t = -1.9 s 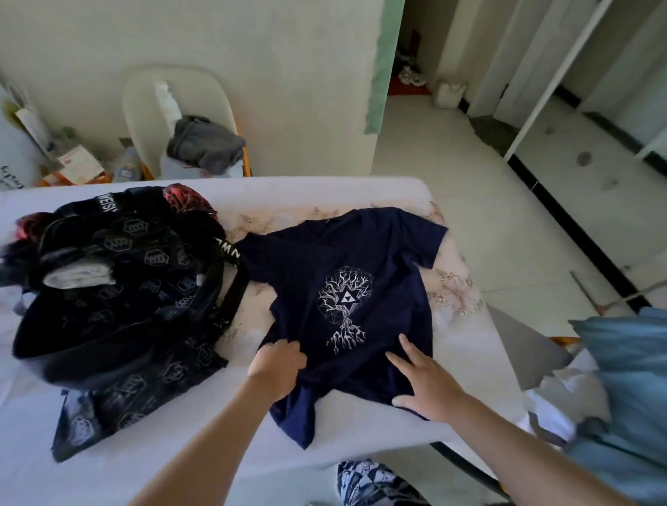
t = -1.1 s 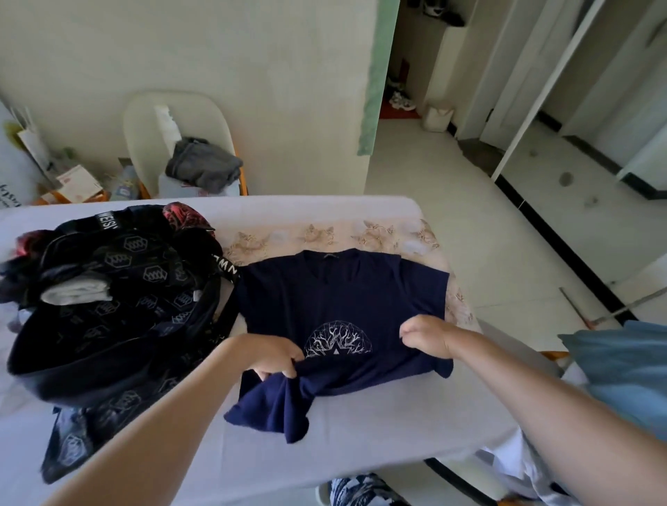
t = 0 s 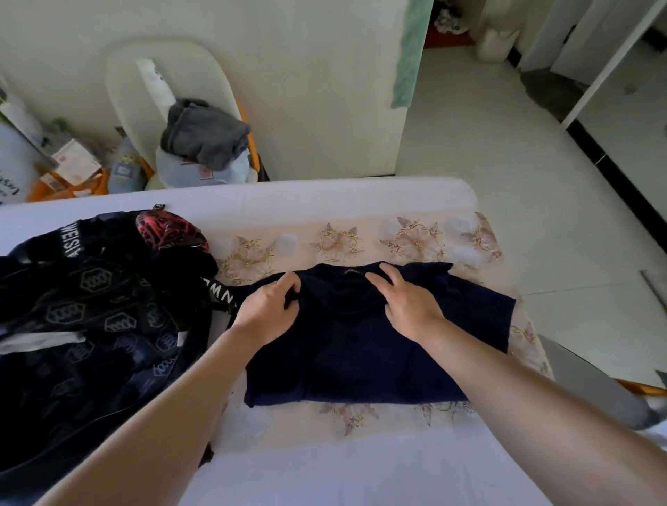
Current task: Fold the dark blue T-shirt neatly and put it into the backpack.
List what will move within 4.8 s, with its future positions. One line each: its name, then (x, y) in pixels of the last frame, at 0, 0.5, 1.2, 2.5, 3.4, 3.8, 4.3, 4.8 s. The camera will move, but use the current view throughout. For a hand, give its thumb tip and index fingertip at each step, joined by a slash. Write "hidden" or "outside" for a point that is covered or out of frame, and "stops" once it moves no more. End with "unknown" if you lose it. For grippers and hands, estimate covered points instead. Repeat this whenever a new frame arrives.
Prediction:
dark blue T-shirt: (354, 339) (348, 325) (350, 338) (359, 372) (384, 386) (415, 371) (437, 371) (403, 358)
left hand: (292, 299)/(296, 292) (263, 312)/(268, 290) (218, 366)/(225, 365) (248, 449)/(253, 430) (425, 346)/(429, 310) (460, 320)/(461, 290) (497, 301)/(514, 290) (440, 292)/(462, 299)
right hand: (393, 304)/(372, 273) (380, 288)/(375, 259) (382, 403)/(382, 351) (494, 425)/(498, 385) (498, 352)/(504, 324) (497, 351)/(503, 328) (513, 349)/(535, 336) (493, 336)/(508, 349)

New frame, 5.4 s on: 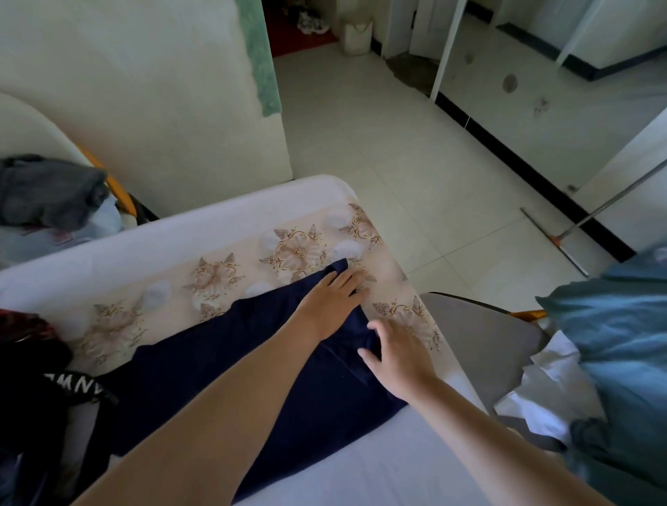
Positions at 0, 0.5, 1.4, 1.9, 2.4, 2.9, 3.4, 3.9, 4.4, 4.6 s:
dark blue T-shirt: (302, 391) (256, 408) (258, 378) (275, 373) (245, 373) (244, 416) (263, 403) (275, 382) (308, 355) (304, 357)
left hand: (338, 302)/(367, 283) (263, 315)/(280, 306) (241, 398)/(226, 356) (193, 417)/(188, 384) (142, 474)/(149, 472) (144, 442)/(143, 445) (183, 415)/(191, 408) (216, 416)/(214, 399) (295, 370)/(302, 368) (310, 416)/(308, 363)
right hand: (361, 346)/(370, 327) (323, 361)/(333, 362) (282, 370)/(281, 333) (215, 403)/(184, 373) (154, 399)/(107, 401) (186, 367)/(174, 373) (221, 350)/(208, 356) (233, 328)/(219, 344) (341, 326)/(321, 318) (322, 356)/(324, 330)

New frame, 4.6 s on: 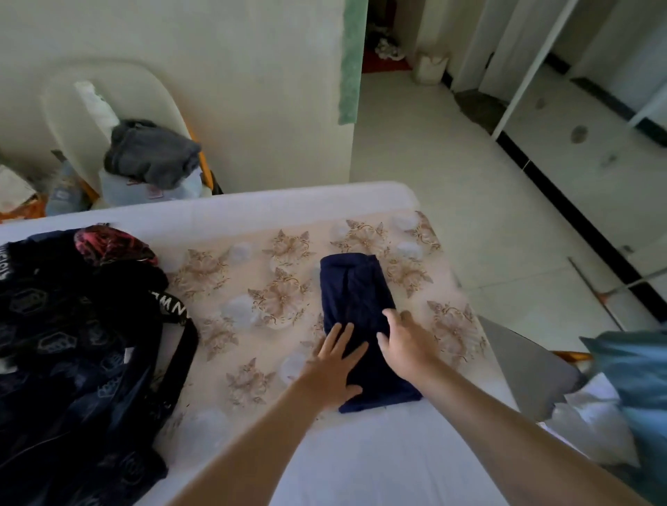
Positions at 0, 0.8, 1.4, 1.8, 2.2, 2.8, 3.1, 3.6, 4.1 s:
dark blue T-shirt: (365, 329) (365, 334) (362, 344) (352, 354) (354, 339) (352, 342) (351, 357) (341, 348) (340, 347)
left hand: (363, 380)/(367, 335) (357, 327)/(350, 291) (360, 426)/(359, 372) (316, 366)/(318, 372) (353, 399)/(355, 354) (333, 374)/(342, 349) (326, 344)/(323, 333) (329, 339)/(325, 315) (329, 334)/(311, 327)
right hand: (382, 331)/(385, 311) (379, 381)/(376, 340) (401, 389)/(377, 373) (387, 390)/(383, 382) (382, 354)/(389, 324) (379, 369)/(371, 350) (371, 352)/(375, 323) (349, 345)/(346, 317) (357, 349)/(354, 318)

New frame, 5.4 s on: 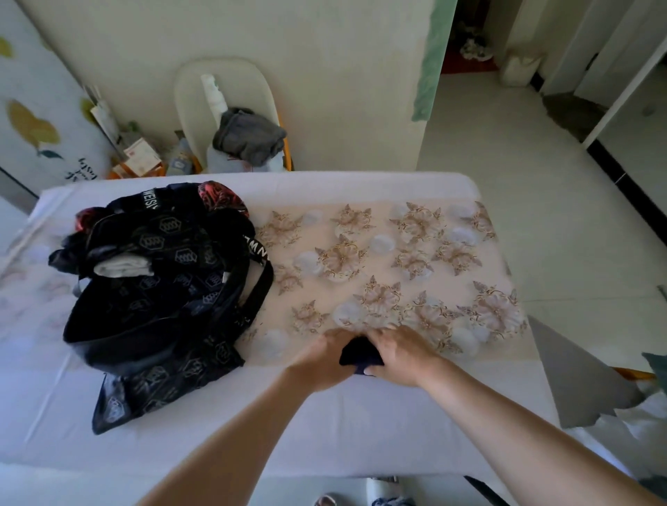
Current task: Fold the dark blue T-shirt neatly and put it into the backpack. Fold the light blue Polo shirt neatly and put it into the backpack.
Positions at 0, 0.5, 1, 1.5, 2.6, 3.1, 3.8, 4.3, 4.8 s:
dark blue T-shirt: (361, 353) (239, 291) (135, 289) (161, 266) (158, 254) (156, 241) hidden hidden hidden
black patterned backpack: (162, 292) (162, 292) (181, 305) (172, 295) (160, 285) (151, 275) (158, 275) (197, 247) (197, 247)
light blue polo shirt: (657, 370) (657, 370) (657, 370) (657, 370) (657, 370) (657, 370) (657, 370) (657, 370) outside
left hand: (357, 366)/(364, 349) (238, 293)/(233, 270) (114, 264)/(127, 236) (109, 185)/(113, 190) (126, 175)/(134, 175) (120, 174)/(129, 174) (185, 226)/(200, 211) (463, 329)/(469, 324) outside
right hand: (364, 366)/(362, 330) (240, 301)/(234, 266) (129, 281)/(145, 261) (167, 250)/(184, 238) (148, 266)/(165, 233) (154, 265)/(163, 231) (193, 253)/(209, 250) (499, 355)/(498, 352) outside

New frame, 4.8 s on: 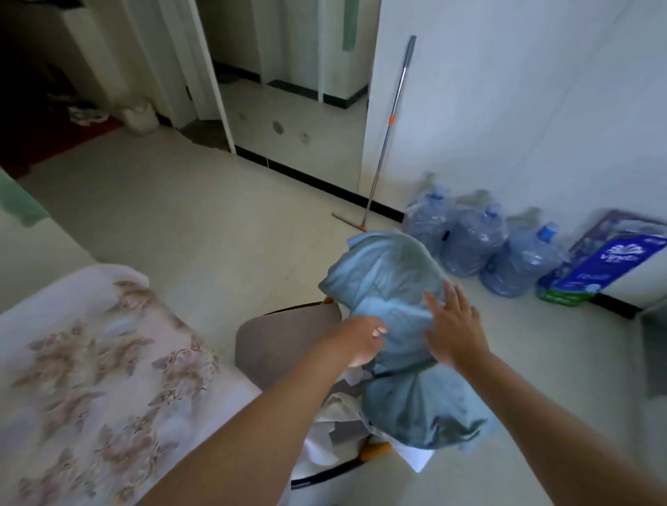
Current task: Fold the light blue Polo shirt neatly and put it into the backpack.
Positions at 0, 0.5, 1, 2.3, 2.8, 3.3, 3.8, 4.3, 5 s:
light blue polo shirt: (396, 323) (413, 319) (412, 316) (425, 293) (396, 286) (187, 300) outside outside outside
left hand: (381, 340)/(385, 331) (427, 363)/(420, 370) (439, 380)/(431, 380) (381, 289)/(399, 287) (355, 263)/(383, 261) (129, 234)/(152, 199) outside outside outside
right hand: (428, 332)/(426, 292) (445, 323)/(441, 306) (445, 373)/(443, 363) (455, 306)/(462, 309) (412, 300)/(420, 273) (261, 249)/(258, 200) outside outside (34, 413)/(25, 425)

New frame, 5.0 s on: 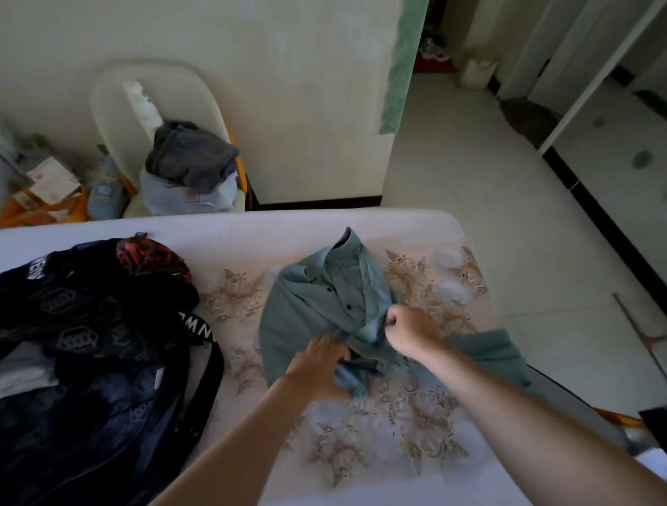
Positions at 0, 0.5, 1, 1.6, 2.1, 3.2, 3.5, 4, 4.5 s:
light blue polo shirt: (339, 313) (363, 300) (362, 311) (350, 316) (348, 311) (312, 429) (314, 428) (366, 478) (365, 455)
left hand: (349, 394)/(347, 356) (307, 339)/(315, 338) (313, 363)/(326, 342) (316, 349)/(330, 351) (359, 370)/(369, 338) outside outside/(346, 488) outside (362, 448)/(369, 410)
right hand: (396, 325)/(392, 331) (382, 339)/(379, 308) (399, 365)/(414, 348) (383, 359)/(381, 358) (401, 344)/(402, 355) (413, 475)/(419, 446) (396, 474)/(402, 454) outside (428, 436)/(413, 397)

